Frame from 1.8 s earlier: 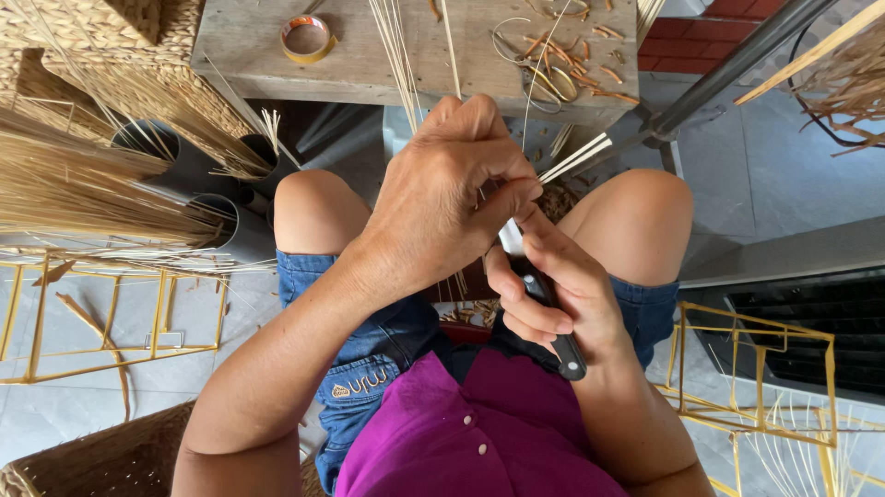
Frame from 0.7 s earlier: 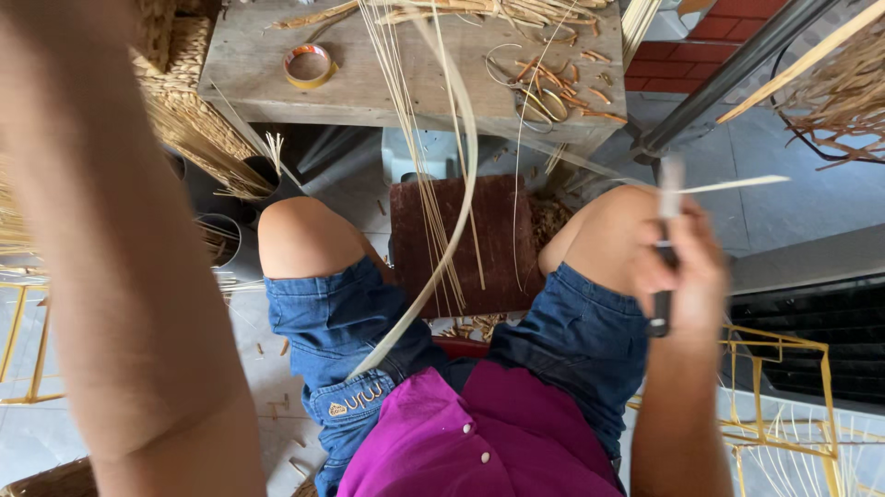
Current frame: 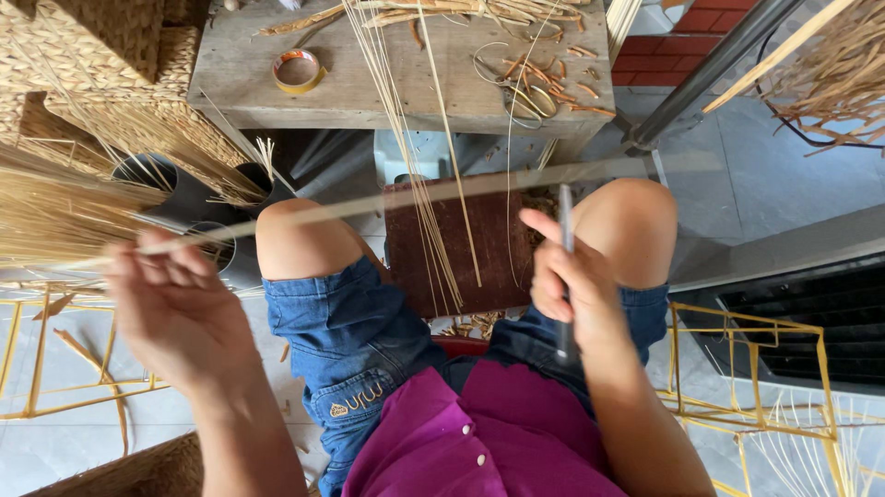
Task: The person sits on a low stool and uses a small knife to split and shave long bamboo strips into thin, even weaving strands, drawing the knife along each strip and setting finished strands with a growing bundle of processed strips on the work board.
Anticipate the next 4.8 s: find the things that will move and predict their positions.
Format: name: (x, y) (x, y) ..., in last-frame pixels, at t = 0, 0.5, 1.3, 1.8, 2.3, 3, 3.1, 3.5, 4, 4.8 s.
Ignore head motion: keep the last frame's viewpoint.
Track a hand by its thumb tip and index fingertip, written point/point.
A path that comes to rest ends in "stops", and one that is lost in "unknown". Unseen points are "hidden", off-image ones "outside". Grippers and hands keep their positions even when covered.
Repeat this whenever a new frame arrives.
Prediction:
small black-handled knife: (566, 273) (594, 226) (607, 248) (588, 253) (643, 218) (573, 270) (563, 278) (525, 306) (532, 297) (542, 305)
long pale bamboo strip: (373, 204) (384, 262) (459, 291) (457, 276) (437, 299) (456, 285) (449, 281) (477, 284) (466, 288) (444, 298)
left hand: (105, 263)/(133, 258) (89, 350)/(100, 351) (464, 298)/(465, 258) (462, 280)/(476, 276) (444, 305)/(460, 297) (457, 292)/(472, 284) (451, 287)/(470, 278) (463, 297)/(482, 273) (450, 301)/(459, 294) (517, 271)/(524, 248)
right hand: (562, 250)/(532, 222) (596, 192)/(581, 184) (588, 228)/(570, 233) (581, 251)/(630, 187) (629, 217)/(656, 171) (502, 307)/(491, 260) (488, 356)/(462, 317) (511, 300)/(503, 249) (524, 276)/(501, 256) (476, 324)/(474, 332)

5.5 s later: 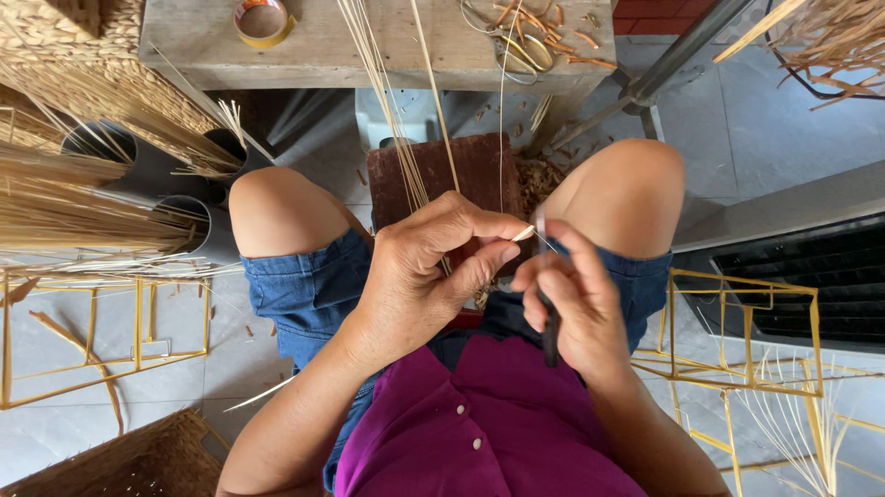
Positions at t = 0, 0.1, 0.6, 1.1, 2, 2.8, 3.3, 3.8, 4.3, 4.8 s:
small black-handled knife: (546, 287) (565, 283) (555, 309) (553, 309) (551, 305) (545, 293) (544, 293) (552, 301) (551, 303) (540, 292)
long pale bamboo strip: (422, 290) (425, 289) (428, 295) (429, 295) (394, 325) (396, 328) (397, 324) (395, 320) stops
right hand: (551, 276)/(551, 228) (573, 281)/(572, 218) (576, 293)/(552, 222) (572, 295)/(546, 224) (568, 286)/(541, 225) (560, 273)/(538, 219) (563, 274)/(540, 217) (572, 278)/(531, 219) (568, 278)/(528, 232) (558, 270)/(532, 234)

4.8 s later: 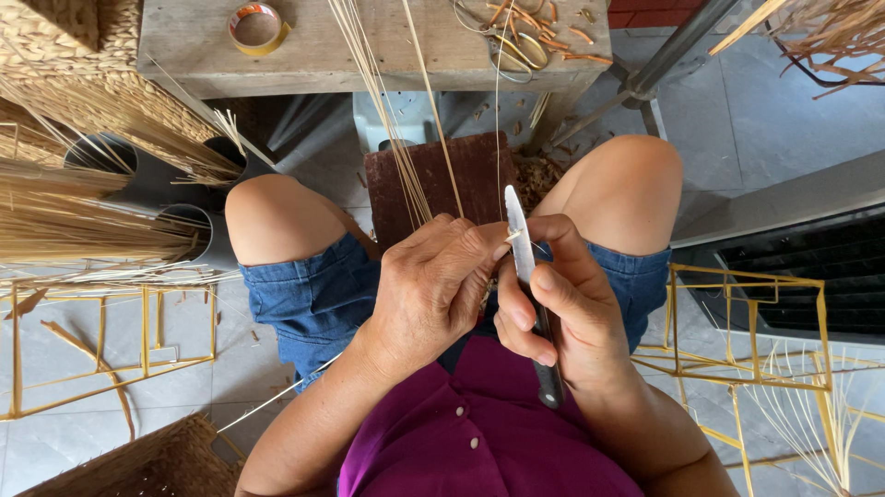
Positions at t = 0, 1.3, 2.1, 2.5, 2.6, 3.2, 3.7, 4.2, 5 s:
small black-handled knife: (531, 294) (611, 253) (817, 270) (855, 282) (860, 284) (580, 231) (492, 277) (502, 288) (514, 285)
long pale bamboo strip: (380, 326) (451, 231) (359, 185) (402, 195) (414, 196) (476, 241) (502, 228) (526, 238) (533, 240)
thin bamboo sliver: hidden (535, 213) (735, 218) (778, 267) (785, 275) hidden hidden hidden hidden
left hand: (503, 251)/(512, 232) (435, 249)/(460, 247) (328, 230)/(349, 237) (336, 288)/(355, 292) (338, 298)/(357, 301) (366, 328)/(385, 321) (432, 276)/(447, 285) (440, 294)/(455, 311) (432, 308)/(452, 328)
right hand: (549, 272)/(522, 236) (635, 222)/(624, 188) (870, 240)/(870, 227) unknown

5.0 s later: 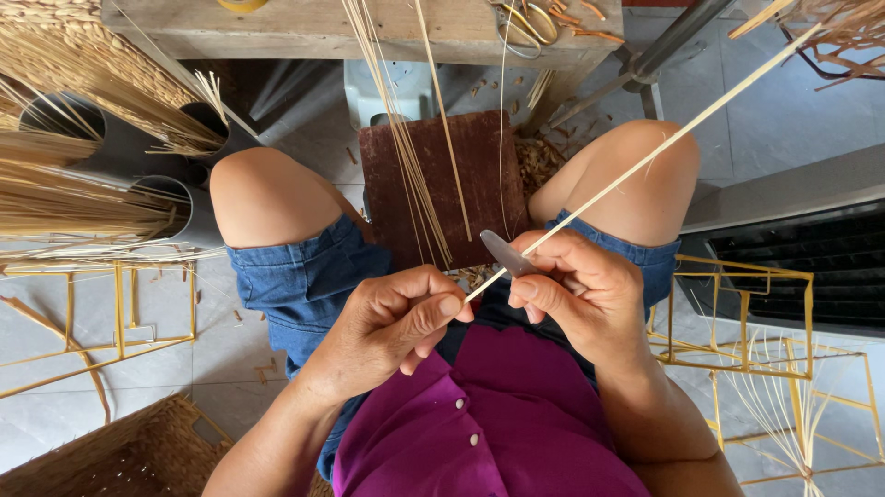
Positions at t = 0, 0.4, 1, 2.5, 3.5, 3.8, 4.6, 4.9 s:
small black-handled knife: (530, 276) (548, 265) (532, 282) (613, 253) (577, 271) (599, 253) (599, 256) (649, 261)
long pale bamboo strip: (553, 231) (536, 242) (556, 235) (507, 292) (489, 285) (473, 296) (453, 293) (447, 292)
left hand: (446, 300)/(464, 321) (483, 299)/(496, 297) (492, 290)/(508, 303) (465, 316)/(475, 336) (456, 303)/(469, 323) (450, 308)/(463, 323) (439, 302)/(450, 317) (432, 299)/(446, 314)
right hand: (523, 278)/(520, 251) (542, 261)/(528, 231) (532, 291)/(520, 252) (622, 237)/(607, 225) (575, 259)/(548, 233) (602, 235)/(576, 210) (594, 262)/(607, 184) (650, 222)/(665, 177)

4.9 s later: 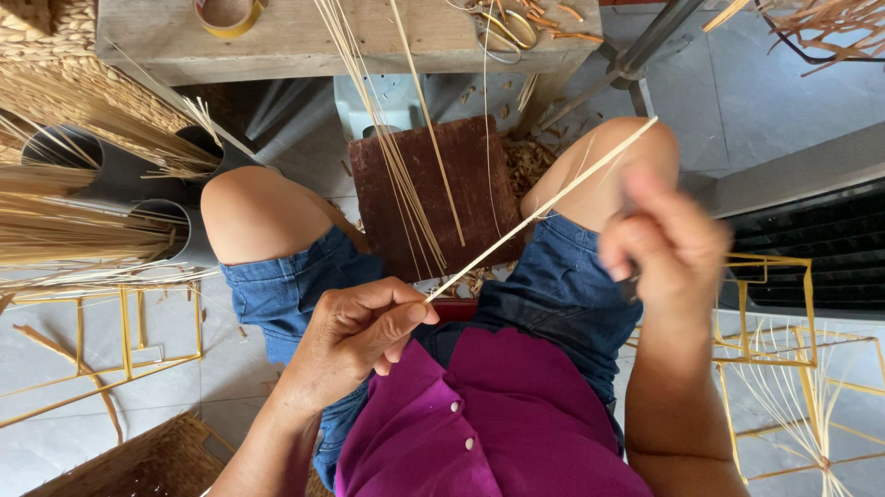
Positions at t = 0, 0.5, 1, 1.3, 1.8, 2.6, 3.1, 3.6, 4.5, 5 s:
small black-handled knife: (628, 255) (583, 235) (705, 217) (570, 273) (768, 224) (518, 290) (538, 270) (528, 279) (555, 282) (516, 276)
long pale bamboo strip: (431, 297) (430, 293) (432, 282) (438, 283) (434, 280) (527, 217) (526, 229) (519, 215) (502, 213) (534, 213)
left hand: (416, 305)/(432, 319) (422, 302)/(427, 295) (417, 297)/(431, 298) (422, 300)/(436, 300) (417, 298)/(431, 299) (446, 287)/(463, 290) (432, 302)/(451, 319) (429, 291)/(444, 298) (428, 288)/(445, 294) (435, 288)/(450, 289)
right hand: (627, 217)/(636, 172) (578, 241)/(606, 154) (722, 180)/(761, 109) (570, 260)/(559, 184) (824, 167)/(858, 111) (515, 277)/(489, 231) (539, 252)/(518, 221) (524, 285)/(536, 203) (546, 275)/(528, 200) (511, 273)/(488, 228)

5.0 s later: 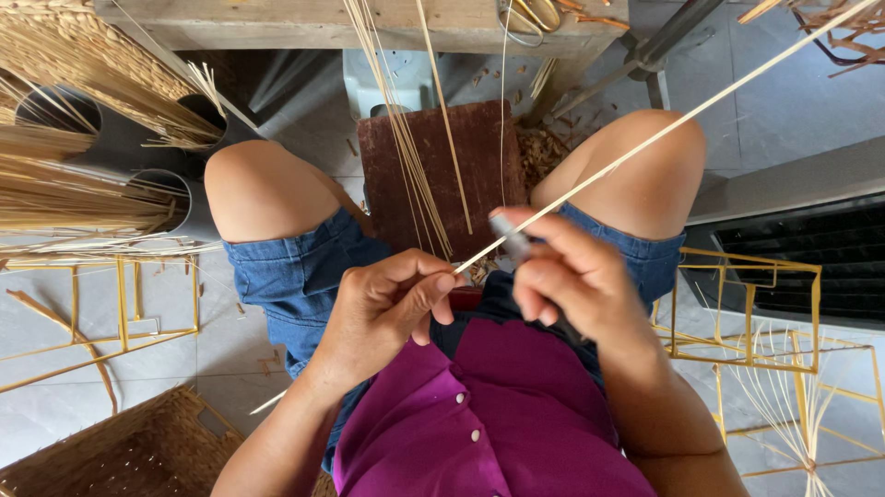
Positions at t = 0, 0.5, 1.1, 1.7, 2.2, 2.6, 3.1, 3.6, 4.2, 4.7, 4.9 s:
small black-handled knife: (532, 269) (518, 280) (540, 271) (591, 261) (508, 280) (587, 244) (570, 260) (558, 261) (569, 254) (552, 255) (606, 216)
long pale bamboo strip: (556, 204) (546, 222) (569, 209) (554, 201) (564, 205) (562, 211) (566, 207) (562, 209) (560, 202) (534, 217) (546, 203)
left hand: (448, 277)/(464, 279) (444, 288)/(463, 306) (435, 291)/(451, 309) (440, 278)/(457, 289) (459, 280)/(478, 282) (438, 292)/(459, 305) (447, 280)/(466, 282) (442, 288)/(458, 304) (452, 272)/(469, 277) (438, 284)/(453, 302) (432, 281)/(445, 296)
right hand: (527, 266)/(505, 218) (519, 272)/(492, 245) (535, 259)/(507, 232) (592, 237)/(576, 183) (506, 277)/(481, 239) (584, 220)/(555, 194) (554, 244)/(526, 213) (556, 243)/(525, 227) (553, 236)/(528, 201) (553, 233)/(520, 216) (607, 191)/(579, 151)

